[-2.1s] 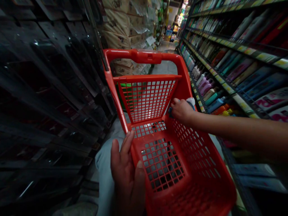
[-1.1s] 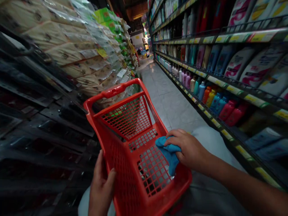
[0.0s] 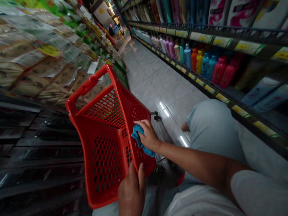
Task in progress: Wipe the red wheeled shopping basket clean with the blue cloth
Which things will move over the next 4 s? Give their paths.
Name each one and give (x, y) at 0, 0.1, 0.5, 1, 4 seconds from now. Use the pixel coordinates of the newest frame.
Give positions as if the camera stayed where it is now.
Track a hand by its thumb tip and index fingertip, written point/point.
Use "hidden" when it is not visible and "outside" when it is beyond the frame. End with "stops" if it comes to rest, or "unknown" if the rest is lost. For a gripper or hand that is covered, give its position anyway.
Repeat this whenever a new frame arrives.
red wheeled shopping basket: (115, 135) (115, 134) (118, 134) (118, 127) (106, 121)
blue cloth: (140, 139) (143, 136) (148, 139) (149, 123) (149, 64)
left hand: (140, 167)/(138, 165) (142, 168)/(139, 164) (132, 138)/(131, 132) (132, 123)/(123, 114) (114, 150)/(117, 136)
right hand: (138, 132)/(134, 123) (137, 129)/(137, 120) (145, 133)/(145, 129) (148, 121)/(144, 118) (136, 55)/(137, 51)

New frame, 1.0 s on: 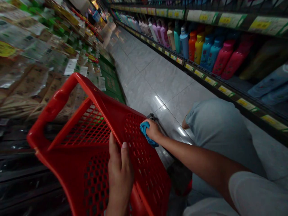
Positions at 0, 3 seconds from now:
red wheeled shopping basket: (106, 156) (84, 159)
blue cloth: (148, 132) (139, 62)
left hand: (125, 146)/(112, 132) (106, 185)/(106, 167)
right hand: (145, 130)/(141, 127) (117, 49)/(118, 42)

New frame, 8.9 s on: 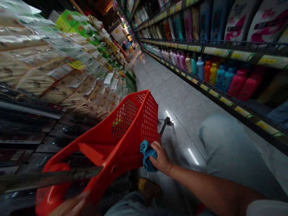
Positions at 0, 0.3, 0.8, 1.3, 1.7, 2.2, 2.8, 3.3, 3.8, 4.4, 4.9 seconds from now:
red wheeled shopping basket: hidden (116, 142) (120, 132) (117, 136) (117, 133) (117, 136) (120, 137) (126, 133) (128, 131) stops
blue cloth: (148, 156) (157, 147) (146, 130) (150, 123) (154, 141) (150, 146) (151, 118) (163, 125) (166, 129) (171, 115) (165, 135)
right hand: (150, 155)/(147, 149) (156, 140)/(155, 140) (143, 130)/(143, 124) (148, 117)/(150, 116) (153, 141)/(153, 139) (149, 144)/(149, 140) (152, 113)/(152, 111) (163, 121)/(163, 119) (168, 118)/(167, 119) (173, 108)/(174, 107) (167, 131)/(168, 129)

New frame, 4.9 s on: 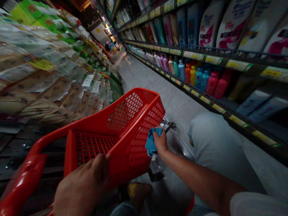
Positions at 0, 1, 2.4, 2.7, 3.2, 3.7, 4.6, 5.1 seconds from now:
red wheeled shopping basket: (106, 143) (105, 138) (109, 137) (111, 135) (115, 141) (108, 154) outside outside
blue cloth: (153, 141) hidden (167, 130) (166, 119) (170, 127) (179, 148) hidden outside
left hand: (104, 161)/(101, 171) (151, 106)/(149, 111) (165, 135)/(162, 143) (165, 139)/(162, 147) (167, 159)/(166, 169) (166, 192)/(163, 202) outside outside/(177, 205)

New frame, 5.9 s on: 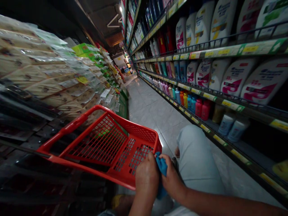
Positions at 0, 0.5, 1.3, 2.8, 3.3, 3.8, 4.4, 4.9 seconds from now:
red wheeled shopping basket: (112, 147) (113, 150) (117, 145) (120, 151) (122, 154) (124, 148) (123, 149) (120, 146)
blue cloth: (161, 171) (165, 160) (151, 170) (147, 139) (151, 139) (150, 135) (150, 128) (146, 119)
left hand: (153, 158)/(155, 160) (147, 172)/(149, 172) (140, 163)/(140, 167) (138, 183)/(140, 180) (143, 163)/(143, 159) (147, 147)/(146, 138) (149, 147)/(147, 137) (107, 153)/(104, 142)
right hand: (160, 164)/(159, 153) (166, 158)/(160, 147) (152, 168)/(145, 156) (147, 140)/(145, 132) (152, 139)/(149, 131) (150, 136)/(147, 129) (149, 124)/(147, 120) (146, 116)/(143, 112)

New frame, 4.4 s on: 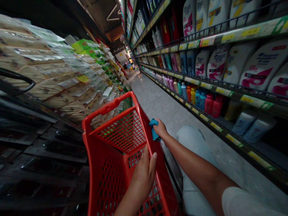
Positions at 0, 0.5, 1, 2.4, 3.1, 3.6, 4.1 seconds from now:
red wheeled shopping basket: (126, 156) (122, 151) (128, 147) (127, 142) (127, 145) (127, 147) (127, 149)
blue cloth: (154, 128) (151, 119) (131, 115) (133, 117) (143, 128) (138, 146) (138, 159)
left hand: (155, 154)/(152, 140) (108, 159)/(105, 146) (97, 156)/(92, 150) (104, 155)/(97, 147) unknown
right hand: (153, 124)/(151, 119) (150, 115)/(147, 111) (132, 114)/(130, 113) (133, 121)/(131, 116) (143, 132)/(142, 128) (138, 144)/(137, 145) (133, 162)/(131, 158)

